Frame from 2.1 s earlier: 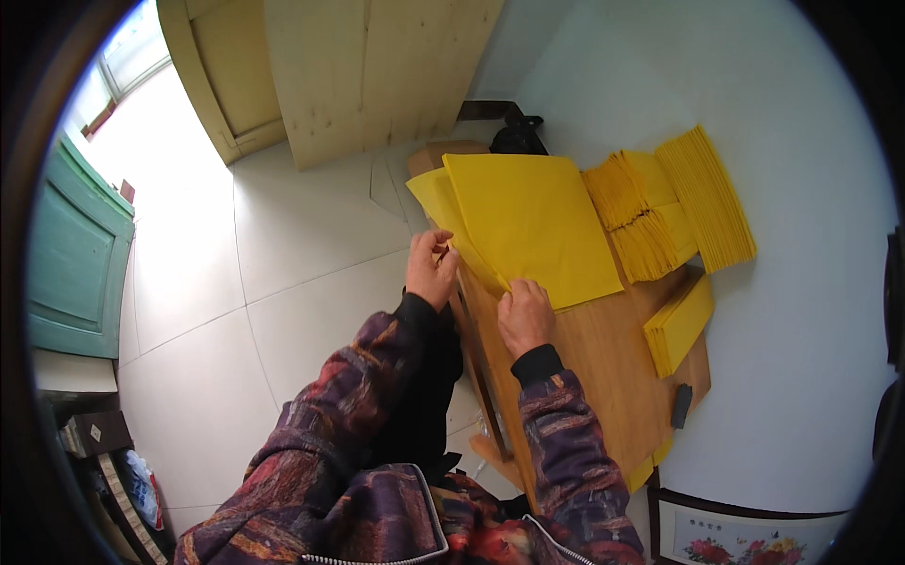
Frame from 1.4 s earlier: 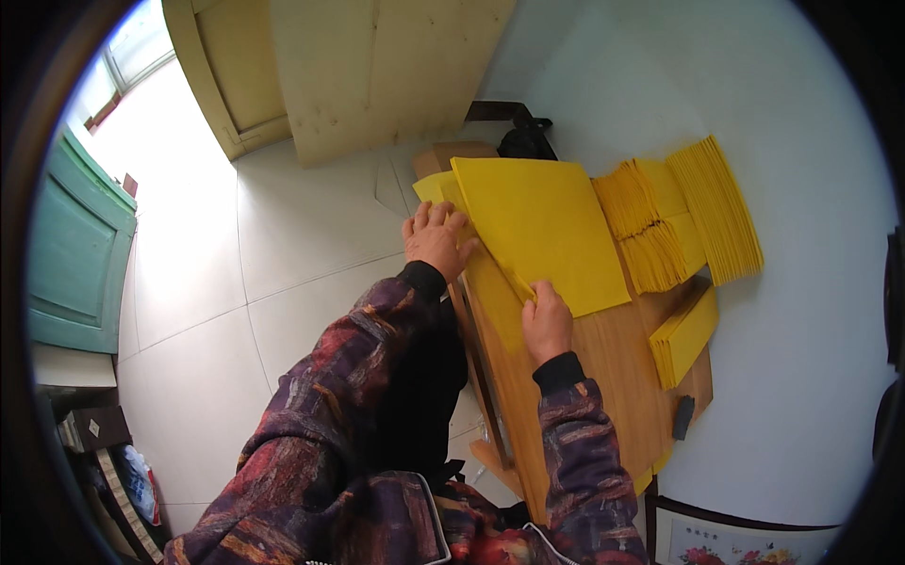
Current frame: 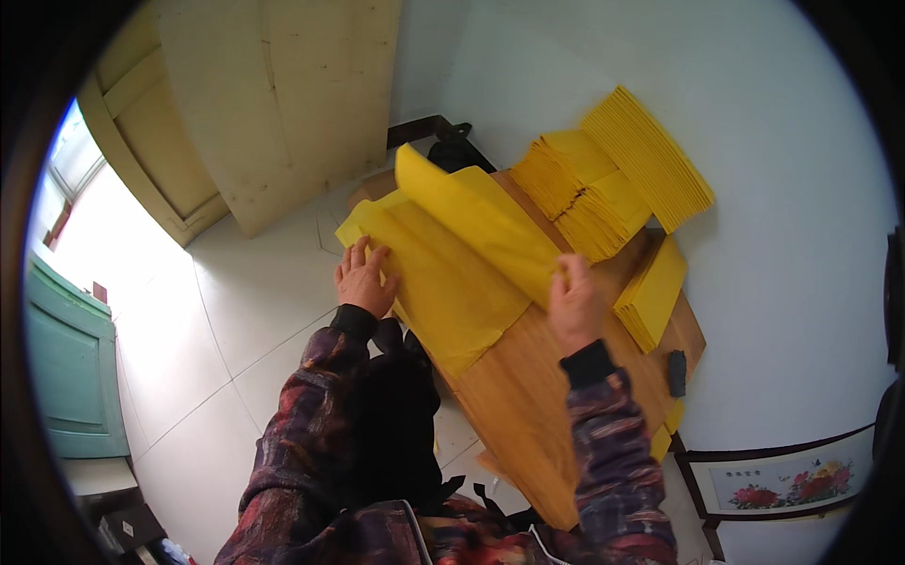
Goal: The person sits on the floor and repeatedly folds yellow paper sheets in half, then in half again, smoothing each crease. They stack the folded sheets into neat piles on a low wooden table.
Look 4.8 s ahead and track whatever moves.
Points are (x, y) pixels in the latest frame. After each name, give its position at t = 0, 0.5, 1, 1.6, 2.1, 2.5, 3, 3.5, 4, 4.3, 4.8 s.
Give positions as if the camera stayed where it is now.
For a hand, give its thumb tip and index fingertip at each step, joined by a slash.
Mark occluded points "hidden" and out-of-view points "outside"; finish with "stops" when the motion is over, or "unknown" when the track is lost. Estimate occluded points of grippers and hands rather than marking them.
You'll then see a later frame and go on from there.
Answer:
stack of yellow paper sheets: (484, 226) (622, 220) (712, 357) (699, 346) (574, 336) (545, 329) (545, 331) (540, 330) (550, 334) stops
thin layer of yellow paper: (438, 282) (475, 289) (550, 343) (498, 374) stops
left hand: (392, 278)/(383, 249) (504, 318)/(503, 280) (578, 351)/(576, 306) (644, 240)/(651, 220) (512, 233)/(515, 242) (474, 244)/(486, 250) (452, 263)/(476, 261) (469, 262)/(489, 261) (493, 251)/(508, 249) (487, 251)/(502, 249) (491, 242)/(520, 241)
right hand: (559, 275)/(560, 261) (718, 238)/(718, 229) (792, 357)/(789, 354) (794, 364)/(793, 359) (592, 422)/(598, 417) (540, 423)/(543, 417) (540, 420)/(550, 411) (577, 439)/(582, 421) (573, 445)/(565, 423) (586, 422)/(584, 402) (575, 407)/(596, 382)

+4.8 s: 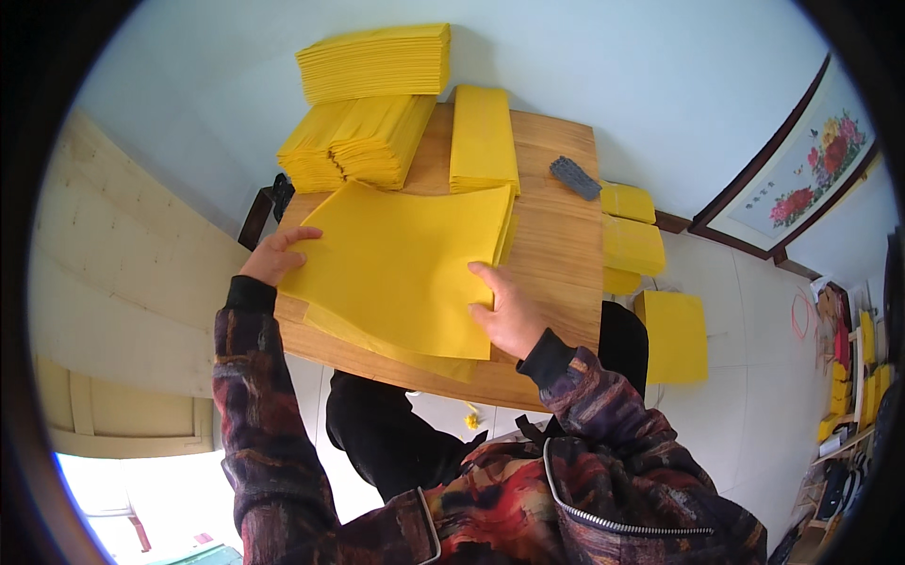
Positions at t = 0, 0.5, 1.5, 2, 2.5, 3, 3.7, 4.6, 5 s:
stack of yellow paper sheets: (396, 268) (399, 266) (402, 270) (400, 268) (401, 264) (401, 275) (411, 274) (464, 288) (459, 299)
left hand: (300, 264)/(320, 239) (297, 265)/(319, 239) (304, 279)/(322, 251) (301, 278)/(317, 248) (301, 281)/(316, 252) (316, 296)/(330, 271) (333, 295)/(312, 270) (380, 307)/(356, 277) (462, 379)/(444, 336)
right hand: (475, 306)/(475, 269) (455, 334)/(463, 286) (458, 336)/(466, 291) (457, 334)/(464, 289) (457, 331)/(464, 288) (474, 326)/(475, 289) (488, 320)/(492, 286) (528, 340)/(527, 316) (535, 373)/(527, 347)

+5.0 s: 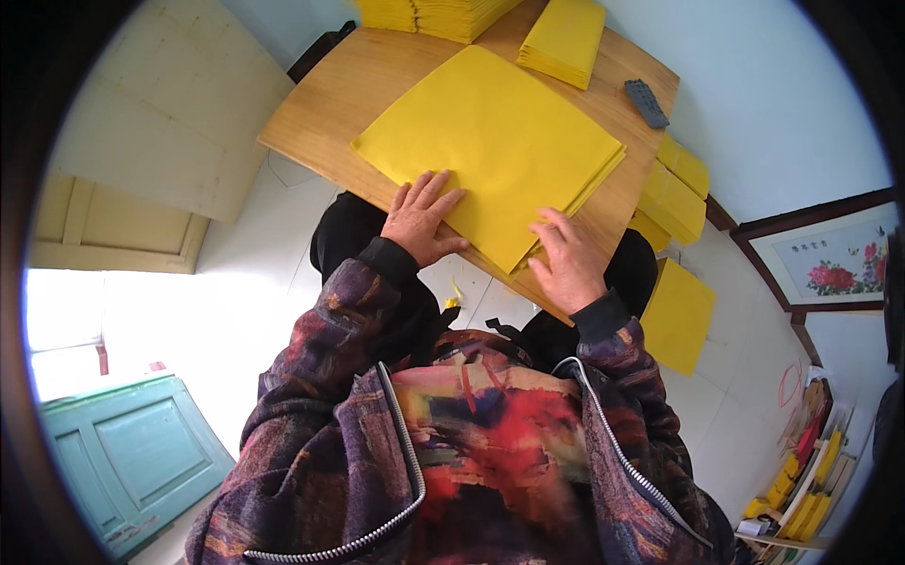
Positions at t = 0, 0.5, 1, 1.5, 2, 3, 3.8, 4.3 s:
left hand: (460, 238)/(458, 186) (473, 251)/(475, 199) (510, 264)/(510, 212) (533, 236)/(517, 198) (533, 233)/(523, 200) (523, 235)/(521, 195) (514, 241)/(508, 201) (490, 214)/(491, 205)
right hand: (536, 260)/(538, 228) (534, 256)/(529, 229) (563, 242)/(564, 226) (562, 241)/(556, 228) (558, 242)/(549, 229) (557, 245)/(546, 227) (557, 230)/(551, 222) (541, 223)/(541, 222)

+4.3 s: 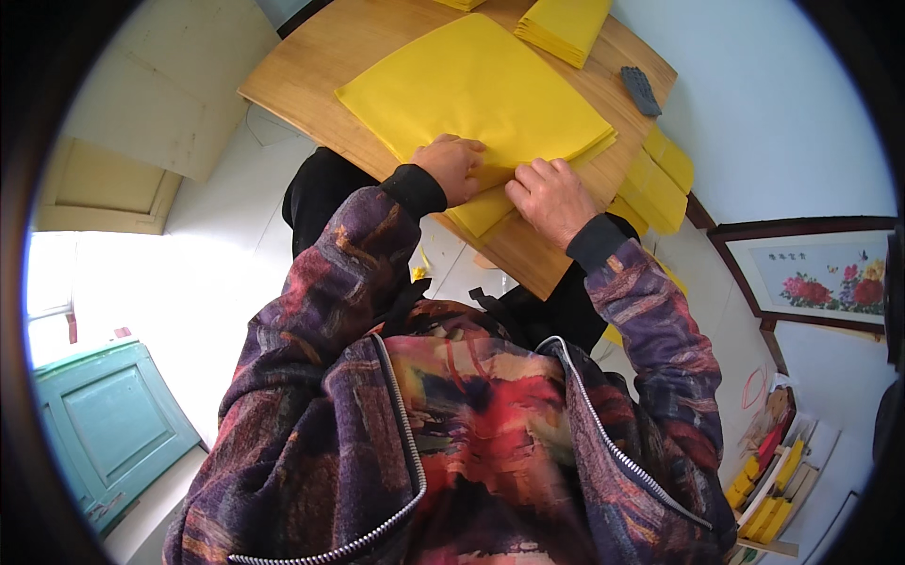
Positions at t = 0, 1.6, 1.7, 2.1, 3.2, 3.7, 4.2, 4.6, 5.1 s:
stack of yellow paper sheets: (474, 106) (467, 101) (467, 101) (469, 100) (473, 93) (469, 90) (486, 112) (505, 105) (471, 69)
left hand: (470, 181)/(473, 172) (480, 219)/(478, 159) (479, 222)/(478, 157) (473, 218)/(482, 162) (466, 173)/(472, 161) (457, 174)/(468, 160) (405, 165)/(424, 187) (383, 101)/(431, 101) (346, 63)/(355, 52)
right hand: (523, 194)/(523, 194) (514, 187)/(514, 186) (512, 185)/(513, 185) (515, 186)/(513, 182) (520, 208)/(524, 200) (567, 117)/(544, 118) (556, 135)/(548, 123) (578, 133)/(565, 122) (569, 100)/(558, 76)

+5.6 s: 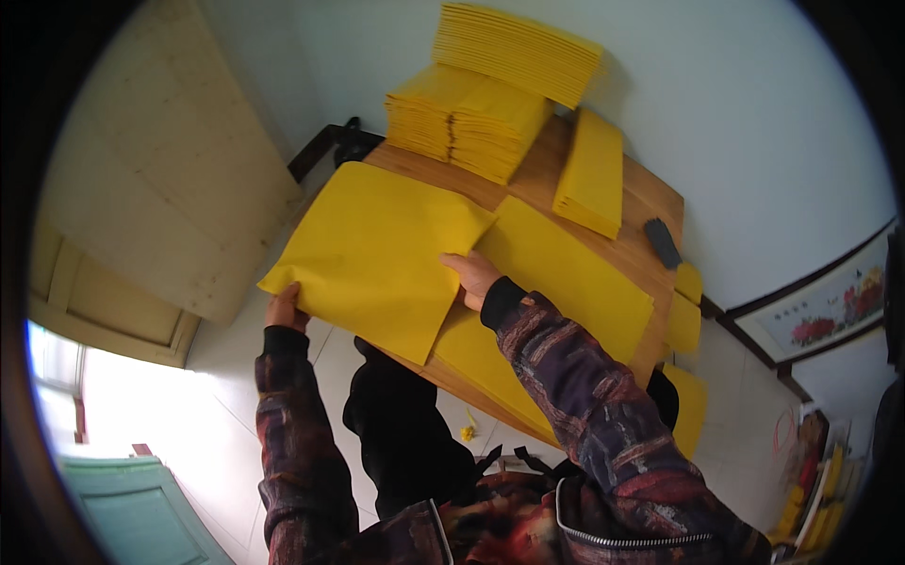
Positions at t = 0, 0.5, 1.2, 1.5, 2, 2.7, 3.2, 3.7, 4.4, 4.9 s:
thin layer of yellow paper: (544, 311) (549, 325) (547, 345) (547, 344) (544, 337) (565, 346) (573, 346) stops
left hand: (296, 282)/(298, 270) (278, 277)/(280, 269) (429, 317)/(419, 292) (450, 312)/(436, 279) (447, 310)/(447, 279) (623, 305)/(612, 297) (618, 290)/(615, 284) (611, 286)/(616, 282) (616, 288)/(618, 285) (619, 287)/(622, 283)
right hand: (436, 253)/(425, 247) (560, 392)/(570, 356) (592, 395)/(598, 367) (624, 380)/(641, 360) (625, 361)/(635, 344) (622, 368)/(632, 349) stops

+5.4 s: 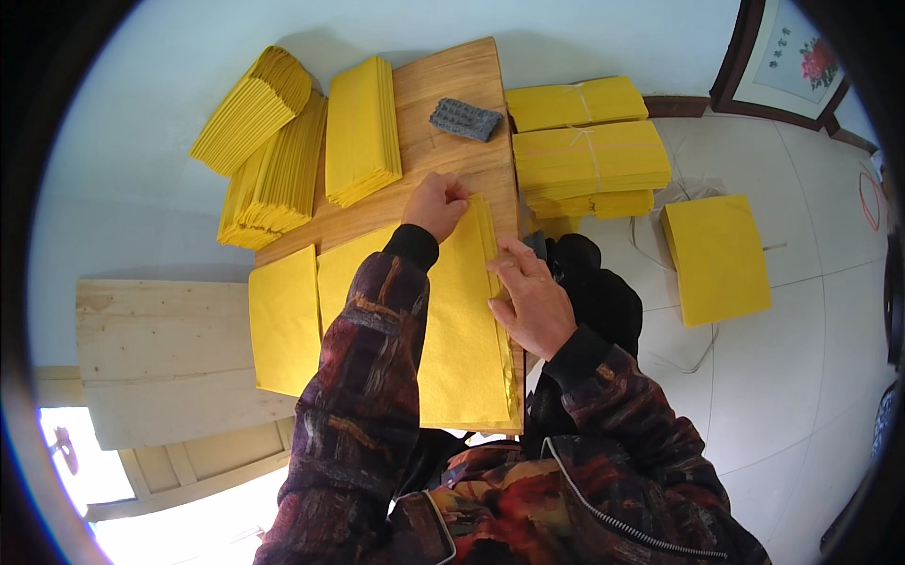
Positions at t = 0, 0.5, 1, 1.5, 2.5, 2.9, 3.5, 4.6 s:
thin layer of yellow paper: (424, 316) (425, 315) (427, 316) (429, 323) (414, 330) stops
left hand: (464, 205)/(460, 200) (473, 201)/(468, 198) (470, 199)/(467, 198) (472, 193)/(466, 193) (501, 409)/(495, 392) (497, 398)/(496, 389) (499, 403)/(502, 395) (494, 401)/(490, 396)
right hand: (499, 305)/(497, 271) (499, 305)/(497, 271) (502, 300)/(499, 266) (511, 289)/(500, 266) (529, 371)/(533, 309) (538, 394)/(537, 342) (535, 387)/(536, 344) (514, 384)/(524, 359)

